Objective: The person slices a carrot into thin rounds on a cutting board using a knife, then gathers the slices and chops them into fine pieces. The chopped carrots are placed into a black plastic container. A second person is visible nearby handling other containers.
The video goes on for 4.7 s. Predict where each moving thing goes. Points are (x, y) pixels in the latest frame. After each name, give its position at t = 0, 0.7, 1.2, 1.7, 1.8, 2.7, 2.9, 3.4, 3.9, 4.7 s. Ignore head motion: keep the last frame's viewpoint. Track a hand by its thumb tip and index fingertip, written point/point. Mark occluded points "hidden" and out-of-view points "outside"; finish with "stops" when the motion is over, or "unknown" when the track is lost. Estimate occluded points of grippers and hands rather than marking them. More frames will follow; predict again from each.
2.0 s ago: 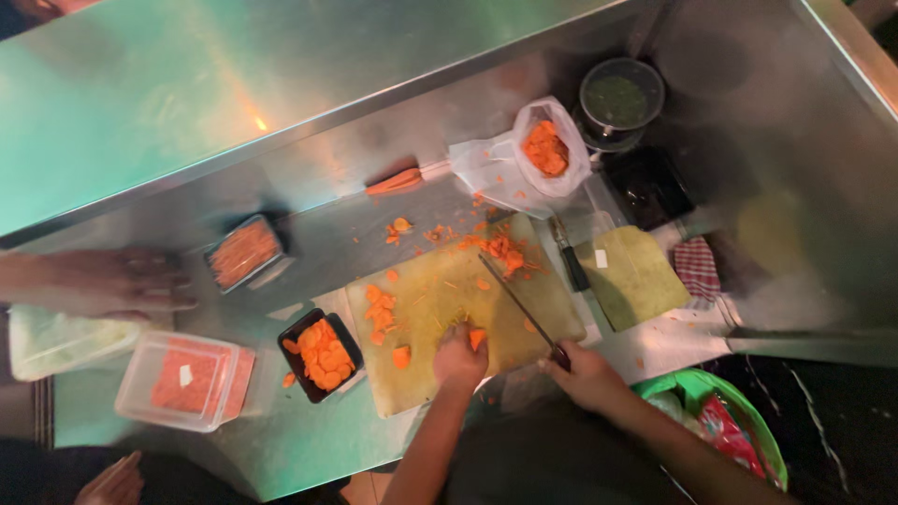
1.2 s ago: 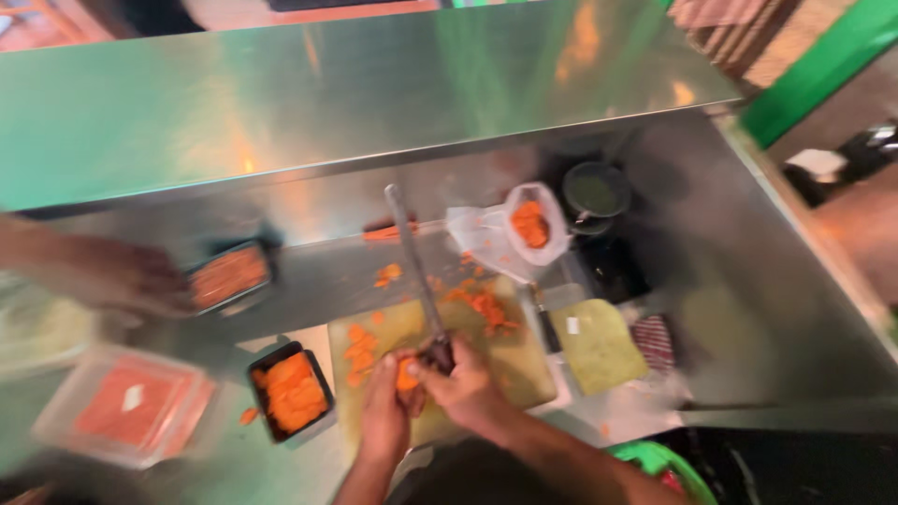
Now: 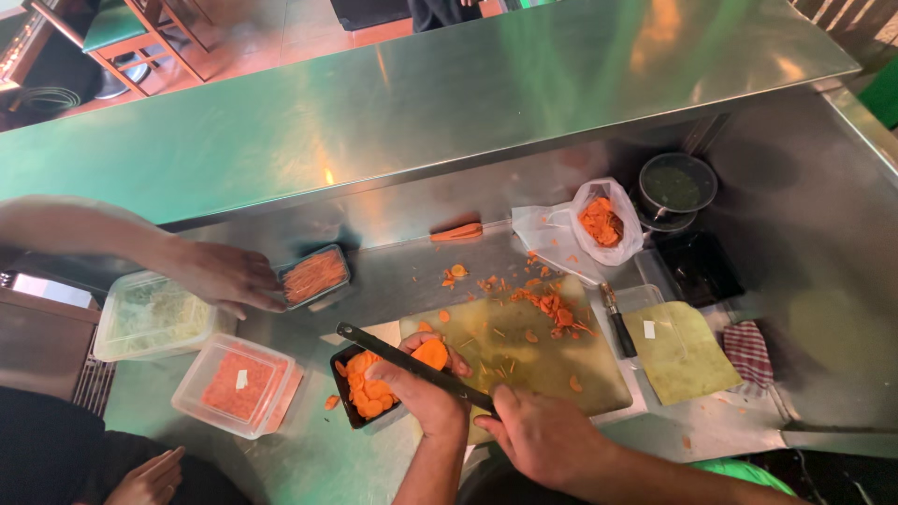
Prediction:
long knife with black handle: (432, 376) (477, 391) (454, 366) (449, 355) (453, 358) (506, 349) (460, 362) (458, 364) (462, 365) (468, 357)
carrot chunk: (431, 355) (437, 352) (440, 352) stops
left hand: (367, 373)/(432, 338) (383, 355)/(434, 338) (388, 346)/(442, 340) (401, 339)/(447, 341) (401, 338)/(447, 338) (403, 329)/(451, 335) (399, 337)/(451, 334) (398, 344)/(447, 340) (404, 341)/(444, 343) (403, 333)/(442, 334)
right hand: (484, 424)/(506, 413) (498, 424)/(502, 422) (495, 419)/(510, 429) (495, 406)/(497, 431) (498, 396)/(493, 428) (523, 387)/(533, 390) (505, 416)/(525, 406) (503, 421)/(523, 405) (504, 422)/(522, 410) (509, 415)/(520, 431)

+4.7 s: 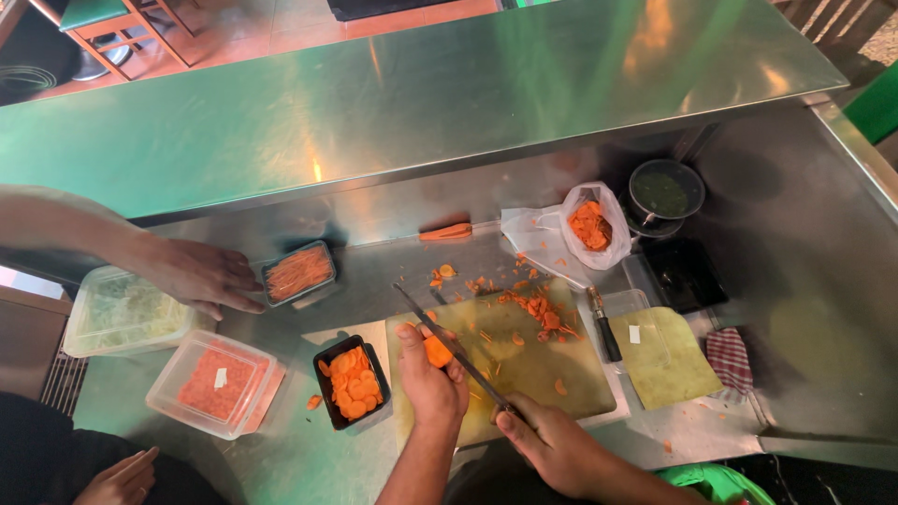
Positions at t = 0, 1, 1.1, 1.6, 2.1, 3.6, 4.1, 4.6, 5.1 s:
long knife with black handle: (460, 358) (494, 310) (519, 326) (525, 344) (496, 293) (435, 365) (465, 387) (451, 366) (451, 359)
carrot chunk: (438, 349) (440, 341) (446, 338) (449, 353) (479, 357) (434, 344) (433, 340) stops
left hand: (395, 333)/(435, 334) (405, 319)/(446, 334) (413, 316)/(449, 329) (435, 330)/(454, 320) (448, 347)/(475, 343) (382, 356)/(429, 336) (385, 342)/(432, 330) (383, 339)/(436, 330) (394, 341)/(442, 329)
right hand: (501, 418)/(511, 434) (544, 384)/(521, 399) (540, 373)/(535, 368) (530, 385)/(545, 387) (485, 381)/(487, 349) (488, 418)/(503, 394) (492, 432)/(490, 411) (491, 422)/(495, 421) (505, 412)/(494, 438)

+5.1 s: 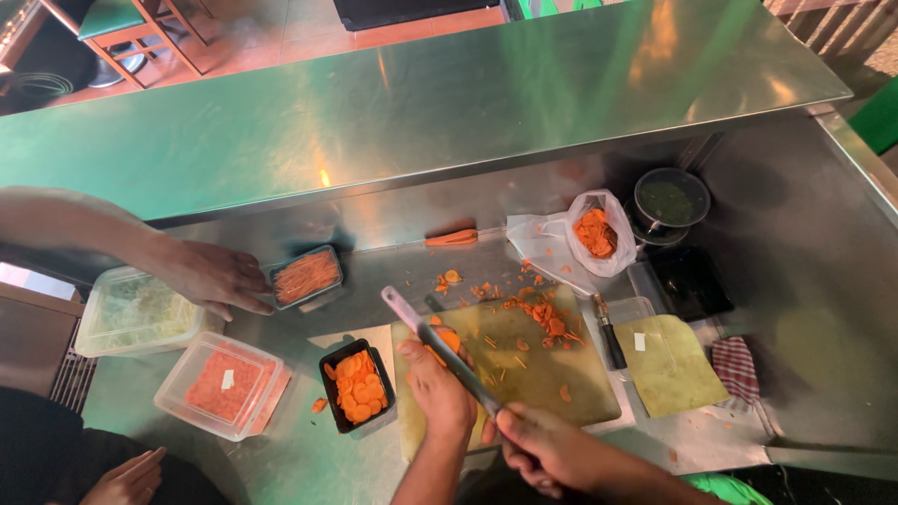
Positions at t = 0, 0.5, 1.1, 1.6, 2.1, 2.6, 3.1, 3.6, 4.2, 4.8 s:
long knife with black handle: (455, 365) (460, 369) (457, 371) (468, 367) (469, 364) (469, 365) (490, 346) (497, 374) (507, 312) (510, 307)
carrot chunk: (443, 344) (444, 343) (443, 347) (448, 348) (448, 349) (447, 351) (457, 339) (465, 341) (461, 342) (468, 362)
left hand: (399, 346)/(446, 335) (404, 342)/(447, 332) (396, 351)/(443, 341) (406, 341)/(445, 345) (406, 335)/(447, 343) (411, 336)/(451, 345) (424, 329)/(459, 340) (437, 327)/(463, 348) (426, 334)/(459, 334) (455, 360)/(470, 360)
right hand: (509, 418)/(498, 444) (510, 428)/(518, 411) (508, 427)/(525, 407) (513, 428)/(520, 420) (511, 424)/(522, 434) (508, 417)/(514, 439) (536, 385)/(510, 418) (511, 408)/(515, 404) (497, 388)/(509, 369) (517, 344)/(522, 329)

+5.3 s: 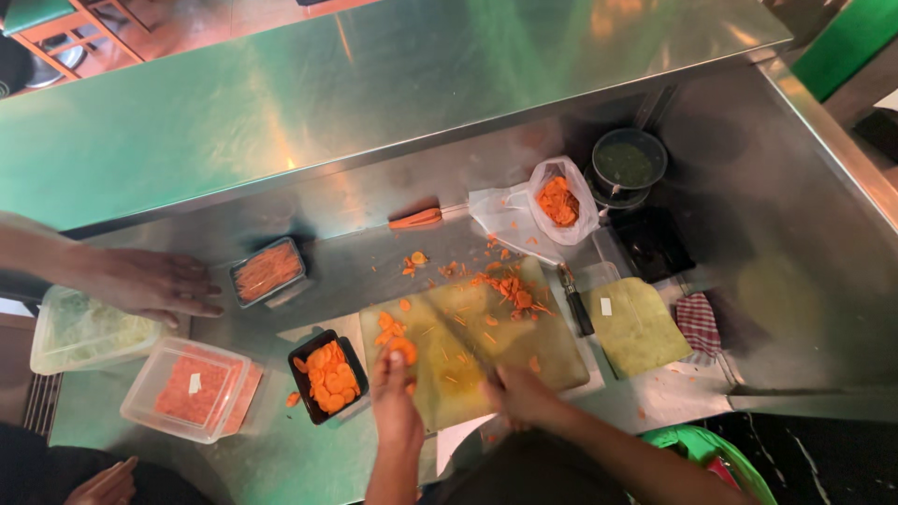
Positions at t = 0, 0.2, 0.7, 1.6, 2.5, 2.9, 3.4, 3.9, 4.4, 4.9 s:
long knife with black handle: (463, 341) (490, 407) (496, 364) (502, 389) (491, 390) (490, 392) (491, 393) (488, 390) (493, 396) (500, 400)
carrot chunk: (401, 352) (379, 389) (437, 384) (467, 389) (476, 388) stops
left hand: (398, 357)/(396, 344) (377, 392)/(379, 382) (438, 382)/(434, 376) (464, 401)/(460, 379) (472, 396)/(471, 384) stops
right hand: (487, 389)/(499, 399) (516, 437)/(523, 427) (510, 407)/(525, 409) (527, 437)/(545, 429) (512, 438)/(527, 436) (513, 439)/(530, 436) (510, 438)/(527, 437) (511, 436)/(526, 437) (513, 437)/(528, 437) (520, 443)/(535, 440)

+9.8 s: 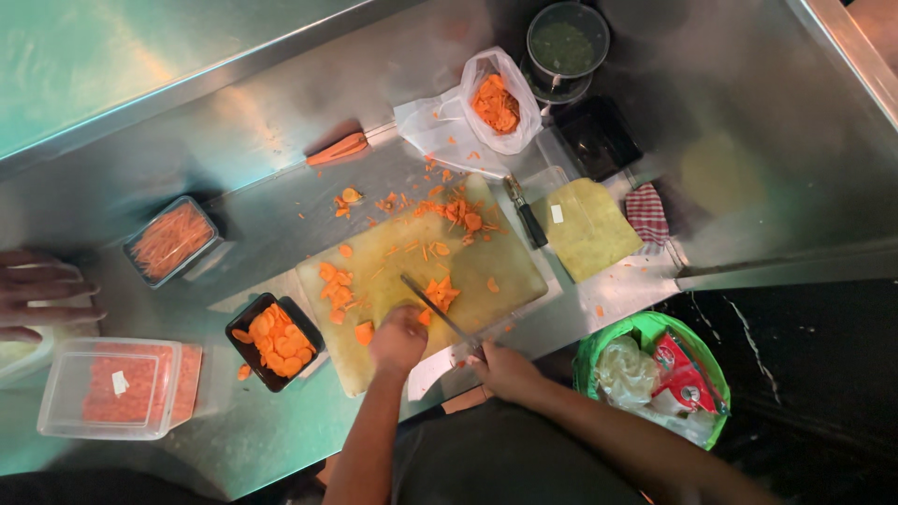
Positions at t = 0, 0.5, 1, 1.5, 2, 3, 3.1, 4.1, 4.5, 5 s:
long knife with black handle: (443, 316) (438, 335) (444, 331) (445, 328) (428, 330) stops
carrot chunk: (363, 332) (364, 328) (390, 338) (408, 329) stops
left hand: (419, 327)/(416, 312) (379, 338)/(358, 323) (394, 344)/(391, 330) (417, 338)/(409, 329) stops

